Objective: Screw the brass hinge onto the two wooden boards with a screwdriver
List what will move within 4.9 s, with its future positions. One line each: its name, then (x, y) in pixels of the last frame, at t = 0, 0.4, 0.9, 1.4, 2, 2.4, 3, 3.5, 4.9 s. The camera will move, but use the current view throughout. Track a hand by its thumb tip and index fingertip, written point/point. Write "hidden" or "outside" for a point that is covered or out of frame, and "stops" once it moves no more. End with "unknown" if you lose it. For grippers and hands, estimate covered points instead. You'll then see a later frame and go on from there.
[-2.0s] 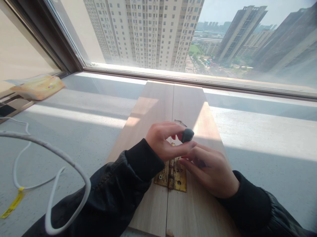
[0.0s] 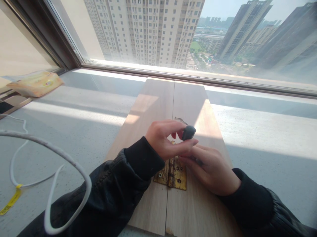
black-handled screwdriver: (188, 134) (188, 134) (201, 141) (196, 142) (195, 146) (190, 144) (188, 145) (187, 143) (186, 148)
left hand: (197, 141)/(189, 140) (199, 143)/(191, 137) (213, 152)/(201, 142) (202, 154)/(194, 146) (202, 165)/(191, 148) (193, 154)/(191, 147) (190, 155)/(188, 149) (191, 155)/(181, 152) (198, 165)/(185, 148)
right hand: (183, 157)/(181, 159) (185, 154)/(190, 157) (216, 149)/(210, 130) (201, 148)/(195, 140) (195, 154)/(199, 147) (192, 148)/(182, 138) (183, 154)/(178, 140) (174, 154)/(186, 146) (181, 154)/(184, 151)

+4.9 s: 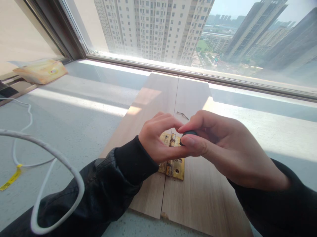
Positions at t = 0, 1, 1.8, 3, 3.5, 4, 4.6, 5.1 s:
black-handled screwdriver: (187, 136) (185, 134) (181, 136) (187, 138) (193, 134) (181, 146) hidden hidden
left hand: (197, 153)/(185, 137) (194, 149)/(184, 141) (196, 147)/(181, 145) (172, 136)/(163, 127) (139, 126)/(141, 116) (141, 129)/(142, 121) (141, 130)/(142, 122) (142, 133)/(142, 122)
right hand: (181, 139)/(185, 138) (178, 140)/(191, 138) (182, 137)/(175, 134) (190, 131)/(179, 132) (194, 129)/(187, 135) (198, 137)/(201, 146) (178, 150)/(183, 161) (191, 140)/(197, 154)

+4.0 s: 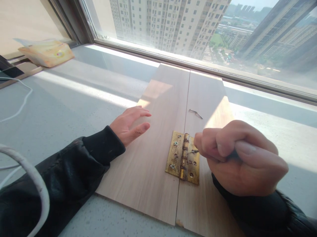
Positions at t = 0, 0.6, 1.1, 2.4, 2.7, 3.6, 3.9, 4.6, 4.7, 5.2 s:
black-handled screwdriver: (200, 151) hidden hidden (197, 149) (198, 147) (223, 149) (224, 149) (229, 142) (225, 144) (223, 145)
small metal screw: (194, 152) hidden hidden (192, 149) (192, 148) (208, 157) (213, 157) (205, 152) (206, 153) hidden
left hand: (150, 125)/(150, 116) (150, 126)/(150, 116) (150, 129)/(149, 117) (150, 138)/(152, 120) (150, 136)/(152, 119) outside outside outside outside (257, 207)/(219, 195)
right hand: (224, 143)/(228, 155) (196, 156)/(202, 170) (215, 146)/(222, 164) (237, 139)/(246, 163) (241, 132)/(247, 152) (221, 155)/(207, 146) (217, 163)/(210, 151) (224, 126)/(234, 139) (217, 136)/(224, 142) (229, 135)/(212, 158)

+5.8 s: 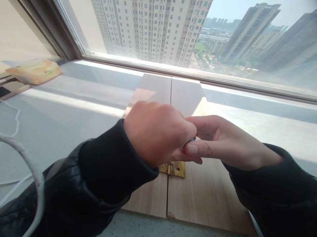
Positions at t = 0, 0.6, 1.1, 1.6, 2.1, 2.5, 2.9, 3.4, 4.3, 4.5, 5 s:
black-handled screwdriver: (191, 140) (189, 139) (189, 141) (187, 138) (192, 130) (187, 135) (184, 135) (183, 134) (182, 131) (180, 129) (179, 128)
small metal screw: (182, 116) (182, 116) (182, 116) (182, 116) (182, 116) (182, 116) (182, 116) (182, 116) (182, 116) (182, 116) (190, 116)
left hand: (211, 155)/(177, 142) (191, 141)/(190, 138) (197, 152)/(186, 143) (203, 149)/(184, 143) (198, 148)/(187, 136) (194, 148)/(191, 142) (196, 146)/(179, 139) (187, 149)/(183, 141) (193, 143)/(190, 128) (191, 139)/(189, 126) (189, 137)/(189, 125)
right hand: (183, 150)/(190, 150) (187, 142)/(195, 136) (193, 142)/(183, 140) (188, 144)/(189, 138) (177, 140)/(199, 134) (190, 135)/(183, 131) (182, 137)/(186, 136) (176, 136)/(187, 139) (203, 109)/(203, 116) (189, 120)/(187, 114) (193, 118)/(193, 118)

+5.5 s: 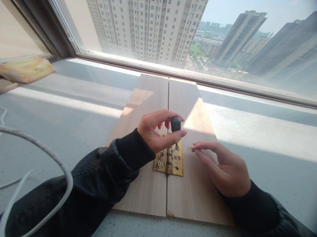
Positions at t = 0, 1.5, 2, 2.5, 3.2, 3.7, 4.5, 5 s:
black-handled screwdriver: (176, 128) (141, 112) stops
small metal screw: (194, 147) (216, 193) (186, 154) (179, 156) (179, 156) (179, 156) (174, 157) (177, 157)
left hand: (186, 132)/(183, 122) (146, 105)/(141, 110) stops
right hand: (197, 154)/(195, 148) (225, 197)/(223, 187) (192, 156)/(188, 152) (187, 158)/(181, 155) (186, 157)/(179, 154) (183, 157)/(184, 157) (184, 161)/(173, 154) (183, 159)/(186, 159)

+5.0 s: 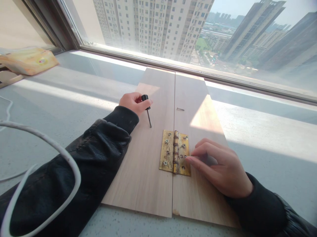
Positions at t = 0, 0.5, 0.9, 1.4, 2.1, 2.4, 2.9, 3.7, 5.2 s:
black-handled screwdriver: (147, 107) (147, 107) (147, 106) (147, 107) (147, 106) (147, 107) (147, 107) (147, 107) (208, 142)
left hand: (151, 101)/(146, 105) (151, 101)/(146, 105) (151, 101)/(146, 105) (151, 101)/(146, 105) (151, 101)/(146, 106) (151, 101)/(146, 106) (151, 101)/(146, 106) (152, 101)/(146, 106) (224, 159)/(217, 141)
right hand: (190, 158)/(194, 159) (194, 160)/(186, 155) (192, 160)/(186, 152) (192, 160)/(186, 154) (192, 160)/(189, 159) (191, 160)/(191, 160) (192, 159)/(188, 159) (192, 160)/(187, 155) (215, 145)/(208, 145)

